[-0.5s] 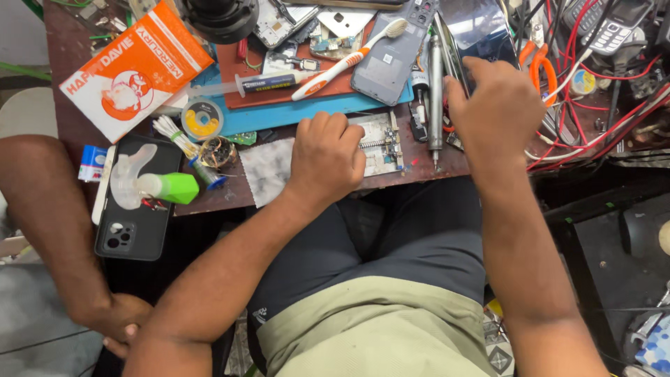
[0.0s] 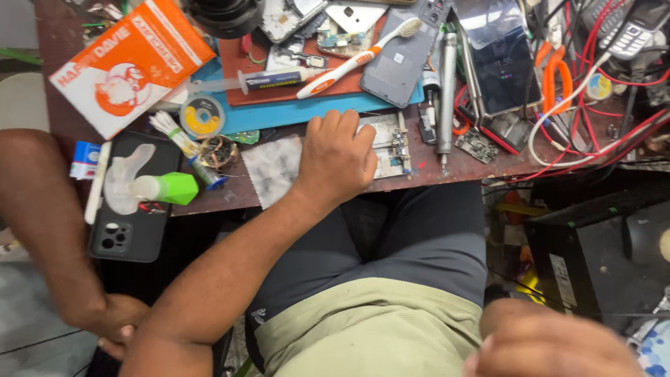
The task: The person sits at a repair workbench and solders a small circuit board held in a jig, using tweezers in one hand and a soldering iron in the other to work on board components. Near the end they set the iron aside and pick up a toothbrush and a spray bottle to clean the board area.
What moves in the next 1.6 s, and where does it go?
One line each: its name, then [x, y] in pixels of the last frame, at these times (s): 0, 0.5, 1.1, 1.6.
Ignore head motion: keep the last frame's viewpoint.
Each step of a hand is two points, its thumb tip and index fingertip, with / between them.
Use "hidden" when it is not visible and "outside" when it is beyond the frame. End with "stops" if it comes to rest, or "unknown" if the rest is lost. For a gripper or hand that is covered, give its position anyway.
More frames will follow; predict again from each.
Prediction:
clear spray bottle with green base: [152, 184] [152, 184] [244, 254] [394, 300]
left hand: [369, 148]/[362, 146] [383, 143]/[378, 135] [373, 150]/[366, 147] [374, 102]/[361, 73]
right hand: [479, 351]/[456, 321] [222, 228]/[211, 161] [240, 268]/[226, 221] [384, 303]/[370, 286]

